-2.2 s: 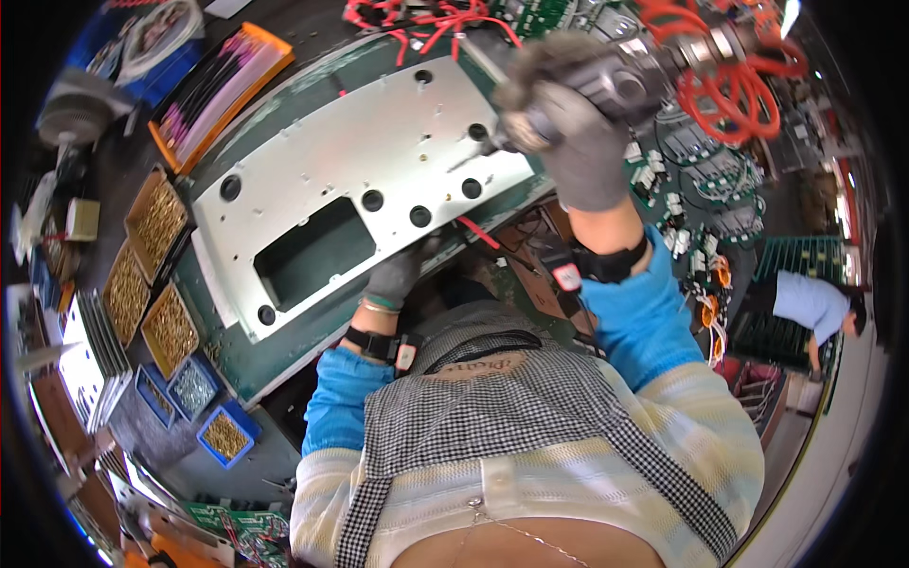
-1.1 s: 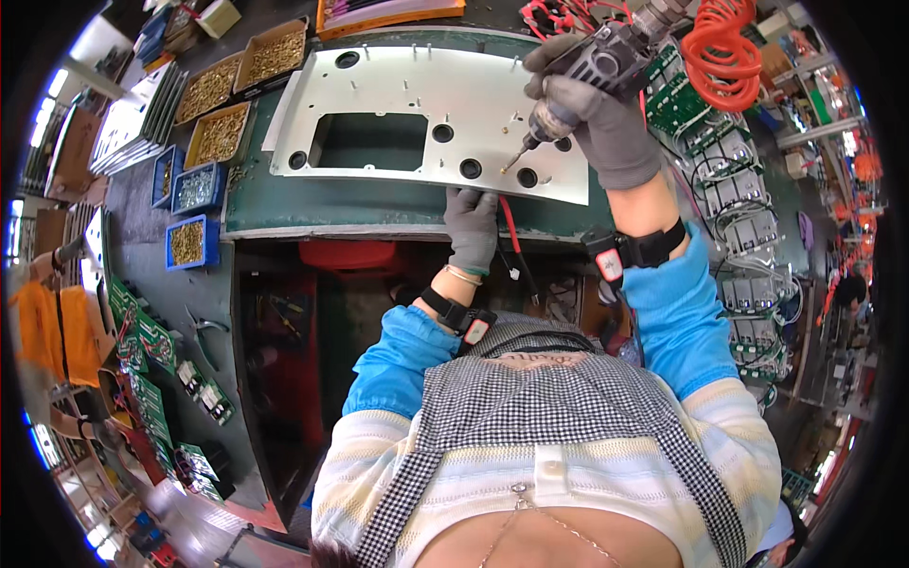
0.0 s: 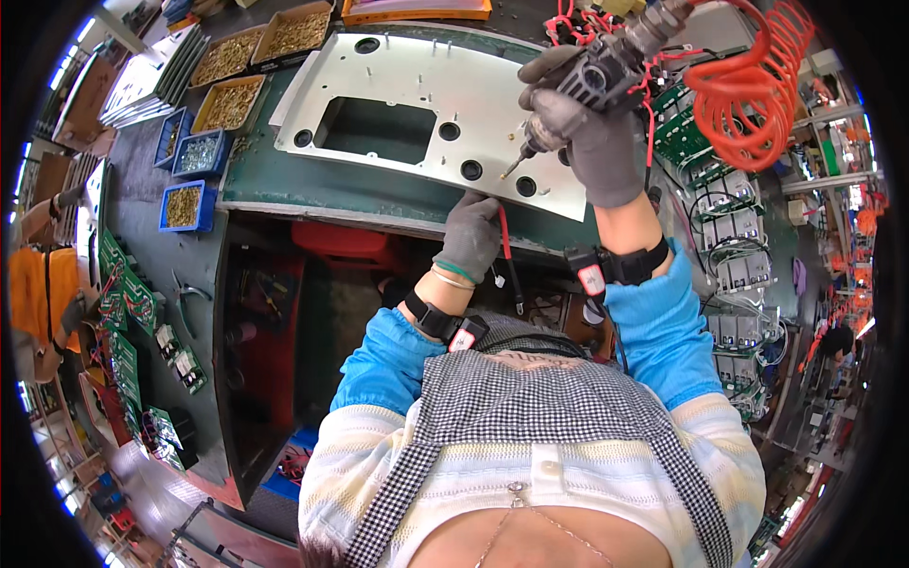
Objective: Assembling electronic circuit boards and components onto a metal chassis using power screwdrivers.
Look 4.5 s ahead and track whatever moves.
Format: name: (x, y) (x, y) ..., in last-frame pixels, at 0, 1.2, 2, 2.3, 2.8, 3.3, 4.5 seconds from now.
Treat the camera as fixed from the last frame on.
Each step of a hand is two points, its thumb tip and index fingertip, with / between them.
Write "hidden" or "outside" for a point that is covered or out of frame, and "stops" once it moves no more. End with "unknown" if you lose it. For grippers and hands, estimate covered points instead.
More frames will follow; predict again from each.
grey pneumatic screwdriver: (596, 80) (598, 60) (595, 58) (590, 78) (607, 61) (643, 135) hidden
left hand: (501, 216)/(507, 204) (515, 197)/(515, 180) (504, 187)/(514, 182) (500, 194)/(506, 185) (239, 272)/(241, 273) (134, 296)/(144, 296) (319, 61)/(344, 73)
right hand: (544, 95)/(537, 73) (543, 87)/(539, 66) (549, 84)/(549, 53) (556, 91)/(555, 65) (575, 71)/(560, 41) (618, 155)/(635, 146) (607, 168)/(610, 157)

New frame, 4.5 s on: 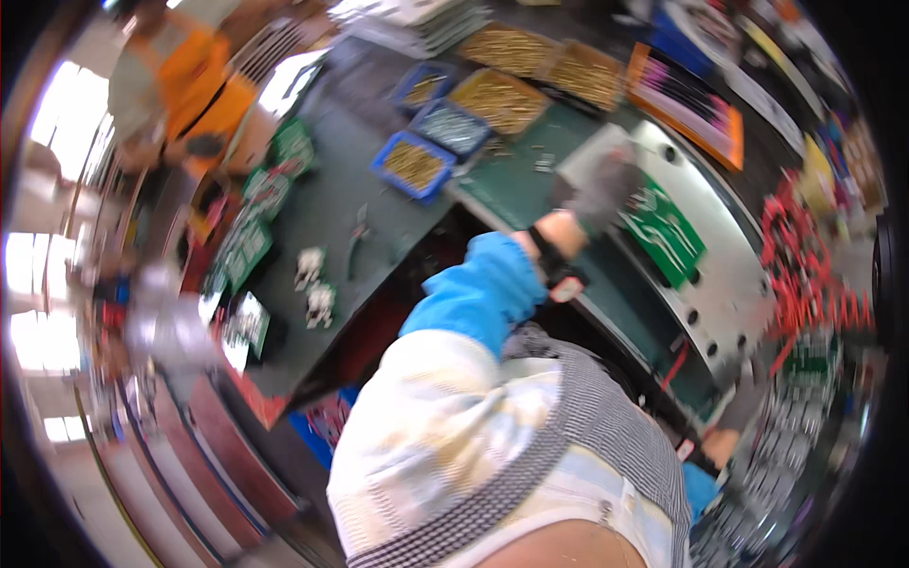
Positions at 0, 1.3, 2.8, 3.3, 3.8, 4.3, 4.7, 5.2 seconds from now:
orange electric screwdriver: hidden hidden (733, 421) (733, 421) (725, 435) (831, 357) (818, 218) (849, 284)
small green relay board: (308, 267) (344, 179) (689, 187) stops
left hand: (635, 156)/(643, 178) (318, 178)/(343, 168) (659, 196)/(698, 157) (659, 180)/(679, 124) (408, 167)/(391, 144) (408, 174)/(402, 167) (381, 147)/(392, 141) (663, 255)/(664, 253)
right hand: (748, 363)/(753, 353) (766, 310)/(769, 297) (712, 235)/(719, 230) (722, 444)/(752, 413) (730, 437)/(732, 424) (820, 344)/(837, 323) (793, 260)/(806, 203) (857, 322)/(857, 243)

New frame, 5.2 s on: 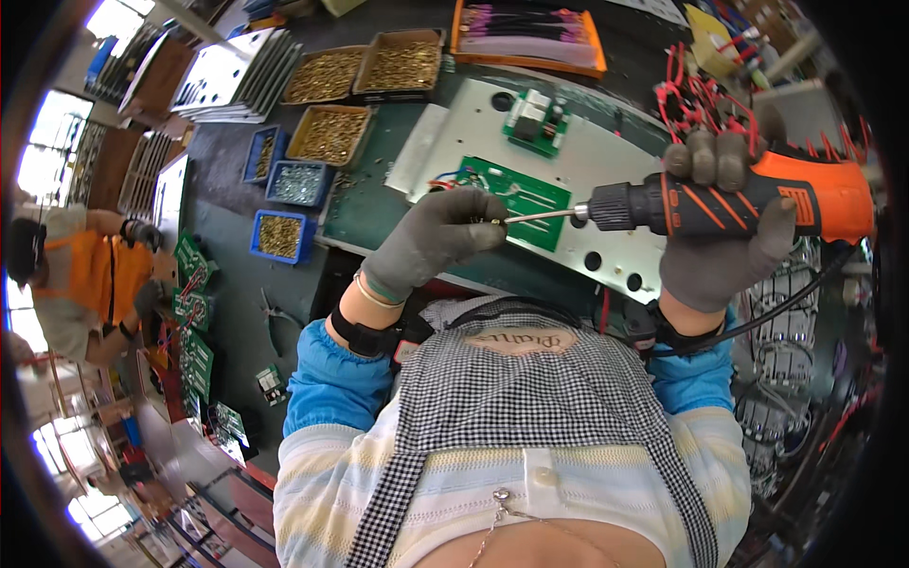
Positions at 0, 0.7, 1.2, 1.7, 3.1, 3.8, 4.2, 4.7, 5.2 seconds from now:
orange electric screwdriver: (746, 202) (766, 223) (714, 191) (673, 133) (546, 112) (538, 131) (525, 131) (429, 146) (443, 99)
large green circuit board with wires: (517, 200) (517, 200) (506, 204) (515, 204) (489, 194) stops
left hand: (497, 235)/(503, 228) (545, 239)/(544, 223) (450, 187)/(454, 171) (479, 162)/(480, 167) (439, 196)/(462, 217) (465, 243)/(451, 228) (457, 229)/(452, 213) (392, 185)/(412, 180) (409, 165)/(430, 162)
right hand: (797, 225)/(763, 106) (747, 196)/(738, 183) (669, 172)/(698, 142) (614, 138)/(647, 107) (600, 141)/(590, 80) (581, 145)/(587, 86) (545, 135)/(571, 89) (463, 169)/(470, 132) (421, 164)/(425, 103)

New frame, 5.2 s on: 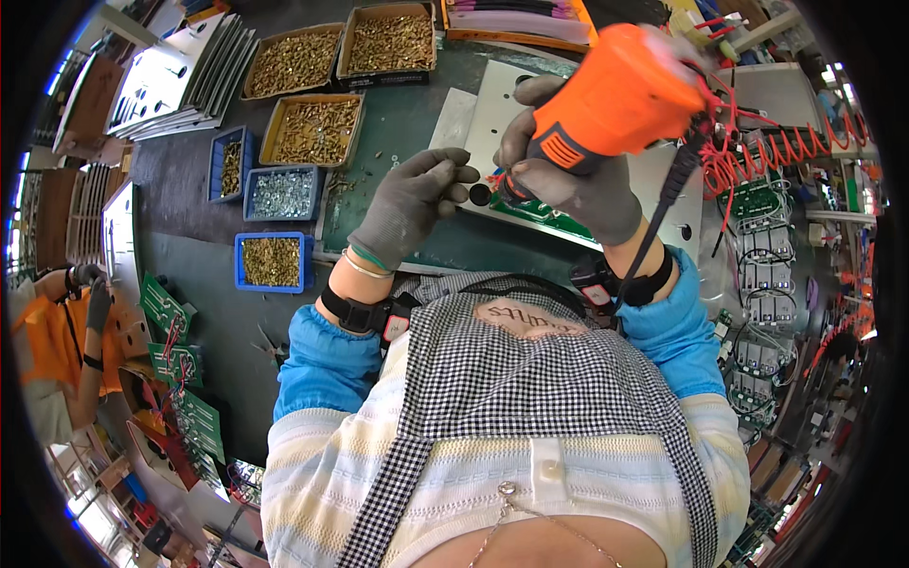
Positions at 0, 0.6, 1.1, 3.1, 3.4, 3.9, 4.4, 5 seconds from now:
orange electric screwdriver: (596, 114) (736, 155) (707, 139) (715, 123) (708, 127) (695, 123) (724, 161) (685, 113)
left hand: (447, 162)/(461, 156) (476, 181)/(489, 165) (485, 176)/(492, 168) (505, 163)/(503, 157) (507, 167)/(502, 163) (506, 161)/(495, 153) (500, 126)/(500, 115) (510, 110)/(521, 125)
right hand: (519, 173)/(515, 98) (762, 166)/(714, 120) (718, 129)/(666, 92) (712, 114)/(682, 77) (694, 117)/(694, 62) (676, 98)/(680, 68) (694, 135)/(694, 129) (621, 119)/(640, 84)

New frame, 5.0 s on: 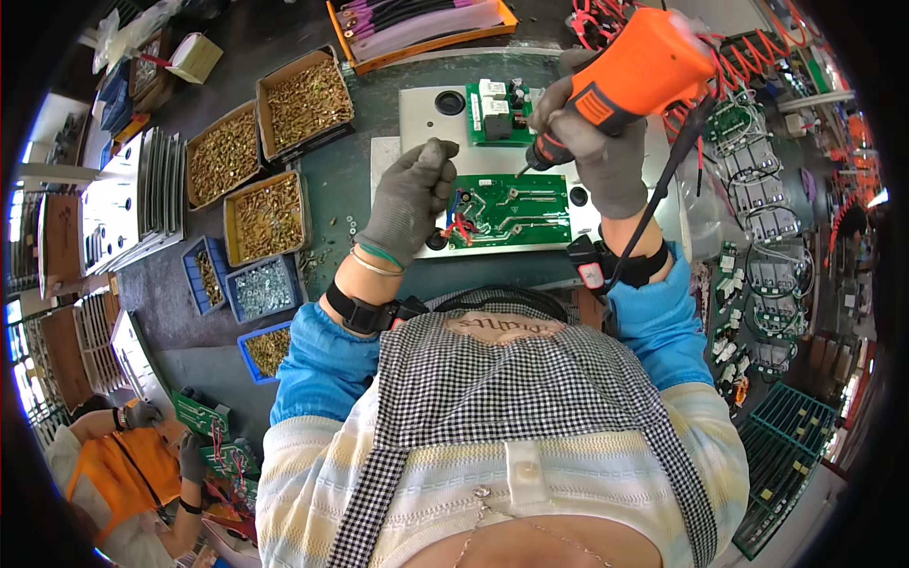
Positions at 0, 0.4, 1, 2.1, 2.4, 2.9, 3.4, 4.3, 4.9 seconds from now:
orange electric screwdriver: (618, 88) (617, 90) (671, 118) (650, 200) (638, 185) (721, 261) (724, 243) (695, 218) (740, 200)
left hand: (434, 145)/(453, 151) (435, 148)/(452, 148) (442, 146)/(456, 174) (462, 256)/(475, 253) (505, 262)/(508, 252) (538, 270)/(535, 262) (551, 259)/(542, 237) (461, 268)/(474, 264) (260, 338)/(249, 335)
right hand: (546, 124)/(557, 71) (560, 116)/(567, 52) (669, 90)/(659, 53) (575, 234)/(592, 159) (566, 225)/(575, 135) (717, 279)/(714, 179) (703, 229)/(721, 179) (636, 239)/(652, 161) (735, 238)/(708, 135)

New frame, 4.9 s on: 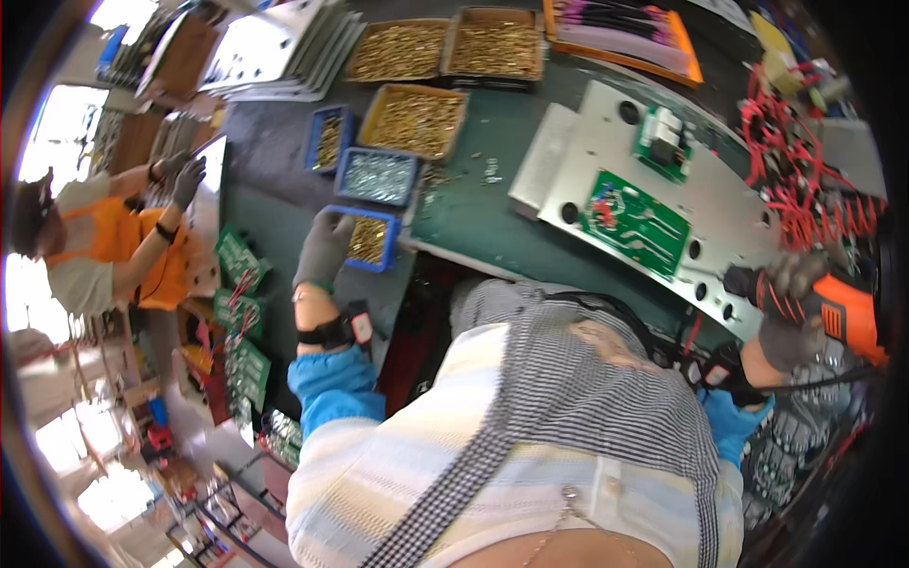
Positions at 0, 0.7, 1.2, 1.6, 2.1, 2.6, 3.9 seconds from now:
orange electric screwdriver: (824, 302) (836, 270) (833, 208) (821, 184) (808, 183) (805, 166) (797, 111)
left hand: (349, 217)/(337, 211) (349, 235)/(346, 234) (398, 170)/(419, 159) (601, 146)/(608, 141) (617, 159)/(617, 145) (621, 151)/(618, 116) (634, 169)/(642, 107)
right hand: (811, 330)/(820, 240) (848, 276)/(853, 228) (850, 217)/(834, 169) (846, 182)/(820, 146) (824, 177)/(811, 146) (813, 144)/(808, 118) (766, 93)/(773, 69)

